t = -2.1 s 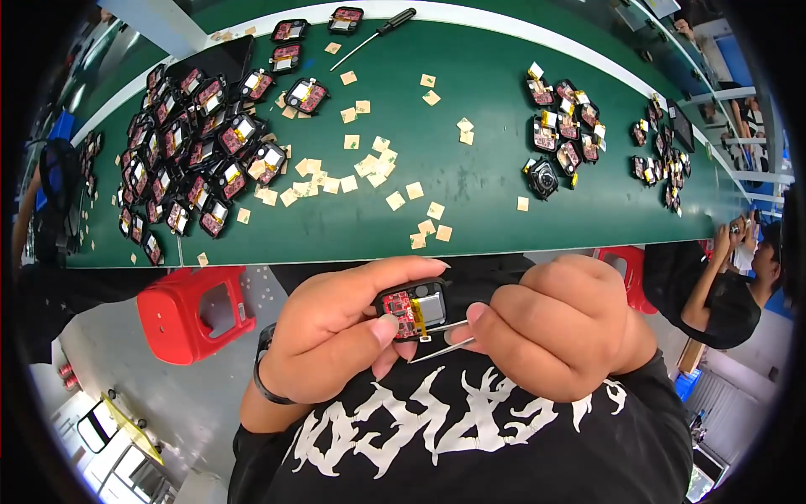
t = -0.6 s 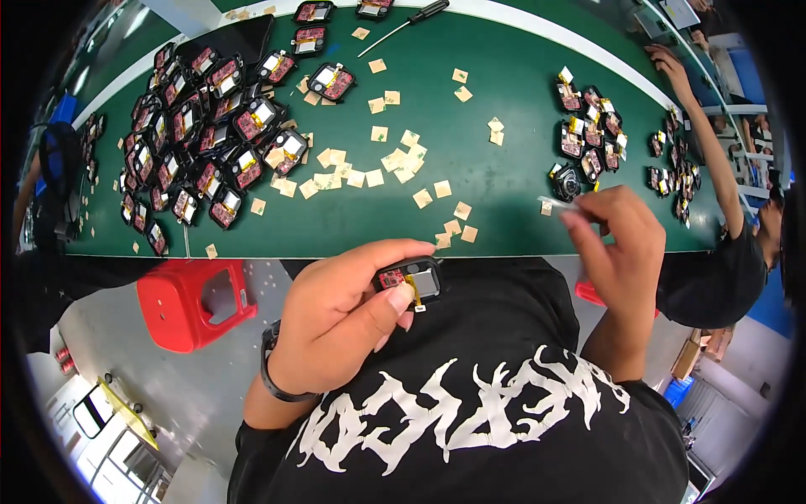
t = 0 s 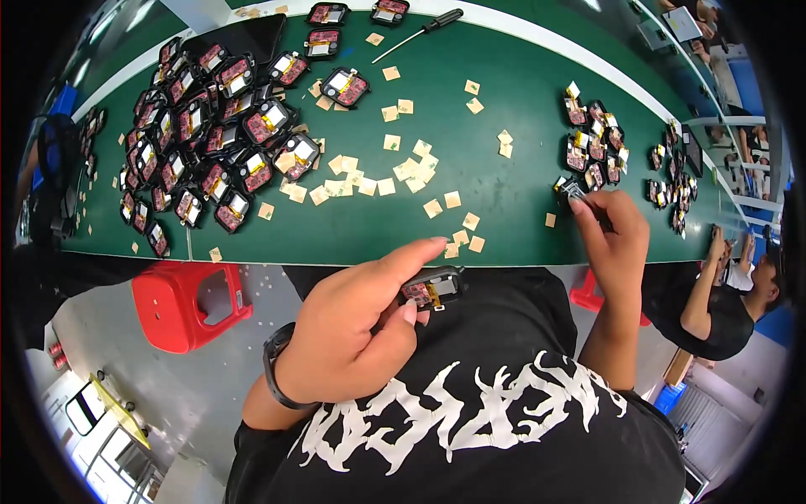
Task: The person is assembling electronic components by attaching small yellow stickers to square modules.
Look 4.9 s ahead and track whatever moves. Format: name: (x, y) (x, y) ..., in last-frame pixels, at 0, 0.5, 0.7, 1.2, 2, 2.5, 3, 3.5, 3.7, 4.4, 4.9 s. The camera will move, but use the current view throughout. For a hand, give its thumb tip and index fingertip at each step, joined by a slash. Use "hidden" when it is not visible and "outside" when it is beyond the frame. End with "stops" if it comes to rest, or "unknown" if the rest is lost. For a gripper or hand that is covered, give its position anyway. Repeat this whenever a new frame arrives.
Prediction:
metal tweezers: (582, 199) (464, 347) (447, 338) (408, 320) (485, 228) (519, 184) (526, 185) (531, 209) (533, 220) (540, 266) (472, 247)
black module with red circuit board: (432, 289) (455, 278) (450, 273) (411, 252) hidden hidden hidden hidden hidden hidden hidden
black module with red circuit board: (594, 175) (594, 175) (594, 175) (594, 175) (594, 175) (594, 175) (594, 175) (594, 175) (594, 175) (520, 243) (433, 235)
black module with red circuit board: (577, 154) (577, 154) (577, 154) (577, 154) (577, 154) (536, 157) (543, 161) (490, 183) stops
black module with round-patterned casing: (568, 193) (568, 193) (568, 193) (568, 193) (568, 193) (543, 206) (517, 219) (489, 233) (482, 221) stops
black module with red circuit board: (613, 168) (613, 168) (613, 168) (613, 168) (598, 165) (588, 163) (593, 176) (550, 164) stops
left hand: (402, 312)/(433, 246) (425, 313)/(449, 235) (420, 304)/(449, 235) (390, 282)/(415, 234) (145, 130)/(143, 114) (225, 127)/(205, 100) (451, 253)/(457, 237) (464, 262)/(441, 242) (474, 274)/(470, 228) (493, 268)/(491, 218) (433, 252)/(433, 205)
right hand: (575, 207)/(589, 204) (485, 312)/(472, 297) (477, 308)/(462, 287) (432, 290)/(423, 281) (572, 181)/(589, 179) (517, 179)/(532, 181) (520, 181)/(536, 185) (496, 190)/(509, 198) (565, 202)/(572, 202) (505, 268)/(534, 212) (486, 261)/(496, 244)

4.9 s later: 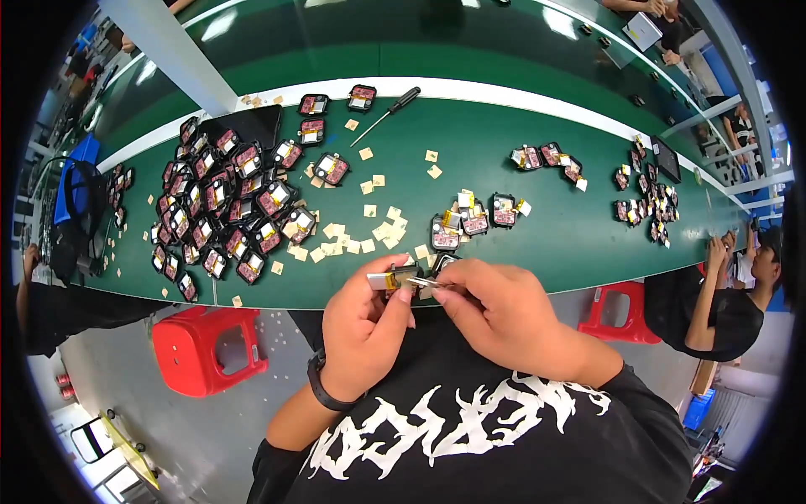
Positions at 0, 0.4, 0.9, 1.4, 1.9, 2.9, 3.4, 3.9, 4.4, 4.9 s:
metal tweezers: (431, 285) (430, 290) (424, 294) (423, 298) (429, 300) (434, 297) (448, 296) (437, 291) (457, 284) (452, 282)
black module with red circuit board: (403, 278) (403, 281) (398, 289) (399, 290) (402, 292) (402, 305) (408, 295) (407, 294) (411, 300) (406, 294)
left hand: (404, 292)/(402, 256) (402, 295)/(399, 263) (395, 299)/(396, 271) (400, 302)/(402, 270) (401, 302)/(401, 272) (406, 311)/(419, 290) (404, 301)/(417, 276) (409, 310)/(419, 273) (415, 314)/(425, 272) (415, 308)/(419, 271)
right hand: (444, 294)/(449, 280) (438, 298)/(451, 292) (435, 306)/(449, 298) (435, 308)/(451, 297) (437, 309)/(453, 297) (425, 308)/(425, 293) (432, 307)/(437, 300) (426, 304)/(431, 293) (424, 302)/(426, 292) (420, 290)/(422, 292)

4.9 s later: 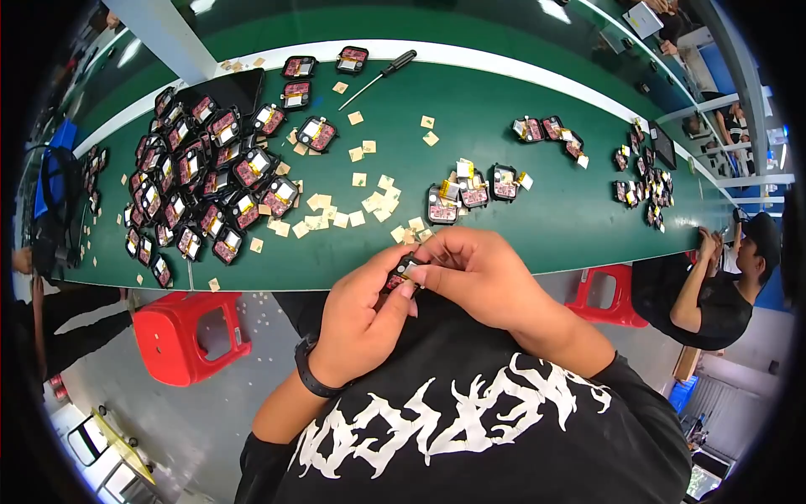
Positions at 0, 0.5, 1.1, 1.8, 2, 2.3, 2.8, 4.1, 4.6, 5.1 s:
metal tweezers: (452, 259) (447, 256) (480, 223) (462, 224) (467, 215) (449, 210) (421, 256) (428, 245) (433, 249) (440, 247)
black module with red circuit board: (404, 273) (404, 279) (336, 245) hidden hidden hidden hidden hidden hidden hidden
black module with red circuit board: (442, 205) (442, 205) (442, 205) (442, 205) (439, 206) (432, 193) (411, 238) (397, 243) stops
left hand: (410, 287)/(414, 247) (405, 295)/(412, 250) (330, 264)/(321, 219) (145, 173)/(134, 159) (155, 178)/(137, 166) (331, 236)/(327, 211) (391, 239)/(391, 203) (392, 252)/(394, 223) (396, 259)/(399, 234) (397, 258)/(397, 235)
right hand: (416, 268)/(418, 270) (415, 282)/(416, 278) (459, 243)/(466, 210) (456, 232)/(453, 198) (452, 230)/(453, 197) (439, 229)/(439, 184) (417, 255)/(407, 213) (433, 252)/(451, 241) (439, 255)/(458, 249) (437, 255)/(458, 243)

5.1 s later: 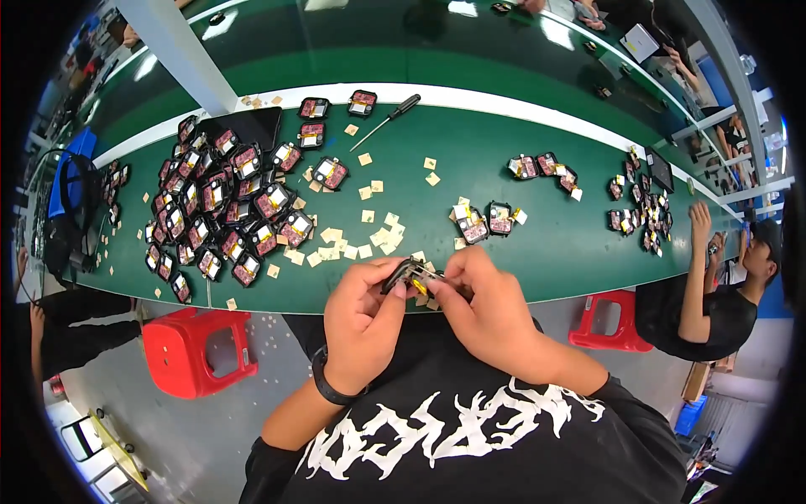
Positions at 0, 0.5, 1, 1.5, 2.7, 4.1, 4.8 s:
metal tweezers: (438, 277) (443, 281) (444, 278) (445, 274) (441, 270) (464, 274) (472, 289)
black module with red circuit board: (401, 275) (397, 273) (397, 271) (393, 271) (393, 269) (379, 266) (328, 271)
left hand: (399, 287)/(399, 266) (392, 282)/(382, 267) (396, 284)/(384, 270) (391, 276)/(388, 263) (398, 274)/(390, 263) (383, 274)/(384, 252) (344, 284)/(335, 246)
right hand: (436, 285)/(454, 274) (426, 283)/(440, 275) (424, 282)/(435, 277) (425, 280)/(435, 267) (424, 277)/(421, 267) (449, 299)/(457, 262) (454, 303)/(457, 263)

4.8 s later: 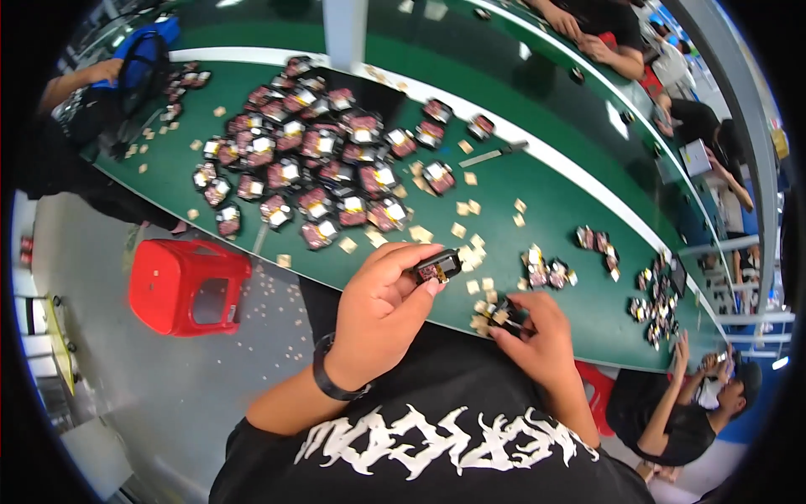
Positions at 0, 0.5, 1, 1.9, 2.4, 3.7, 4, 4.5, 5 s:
metal tweezers: (516, 326) (507, 326) (497, 311) (499, 310) (500, 310) (483, 304) (506, 299) (489, 298) (487, 296)
black module with red circuit board: (437, 267) (268, 119) hidden hidden hidden hidden hidden hidden hidden
black module with round-patterned casing: (505, 315) (499, 318) (485, 306) (462, 309) (456, 292) (452, 293) (449, 288) stops
left hand: (430, 284)/(436, 246) (280, 121)/(264, 101) (472, 292)/(486, 271) (467, 320)/(472, 255) (446, 298)/(468, 273) (449, 300)/(462, 277) stops
right hand: (496, 333)/(511, 299) (488, 335)/(504, 300) (482, 325)/(498, 292) (508, 319)/(521, 324) (497, 318)/(504, 309) (476, 305)/(490, 305) (485, 297)/(495, 296) (470, 301)/(471, 292) (468, 299)/(464, 291)

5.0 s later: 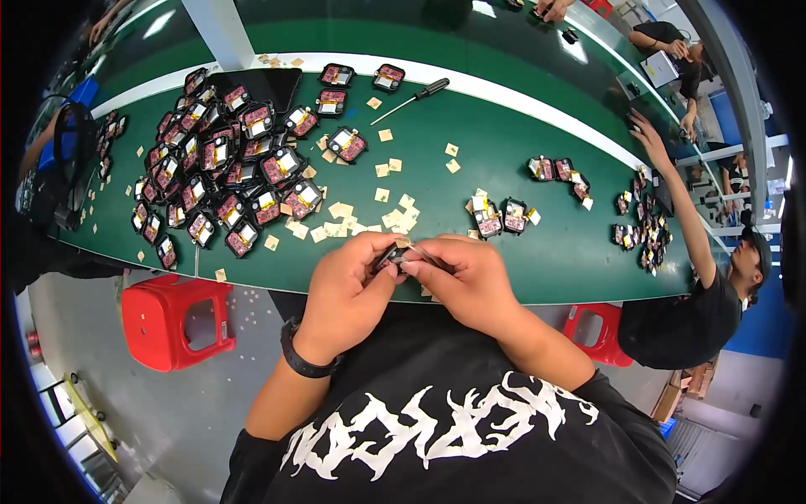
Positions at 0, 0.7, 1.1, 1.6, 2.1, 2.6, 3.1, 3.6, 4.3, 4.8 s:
metal tweezers: (432, 260) (430, 234) (433, 240) (436, 250) (441, 262) (491, 236) (516, 229) (514, 267) (523, 257) (502, 268)
black module with round-patterned casing: (390, 258) (388, 262) (394, 255) (395, 265) (397, 285) (356, 255) hidden hidden hidden hidden
black module with red circuit board: (514, 215) (514, 215) (514, 215) (514, 215) (514, 215) (514, 215) (514, 225) (490, 259) (451, 250) (435, 259)
small yellow square sticker backing: hidden hidden hidden hidden hidden hidden hidden hidden (492, 247) (439, 191)
left hand: (391, 267)/(399, 240) (388, 276)/(402, 240) (389, 264)/(396, 236) (394, 279)/(401, 249) (380, 294)/(401, 256) (340, 267)/(343, 222) (190, 125)/(182, 117) (465, 259)/(465, 212) (457, 261)/(462, 224) (437, 271)/(446, 232)
right hand: (411, 268)/(406, 259) (397, 262)/(410, 255) (406, 244)/(402, 248) (403, 265)/(406, 264) (411, 285)/(410, 276) (471, 262)/(479, 229) (505, 242)/(521, 205) (488, 282)/(506, 229) (500, 253)/(526, 278) (491, 274)/(506, 277)

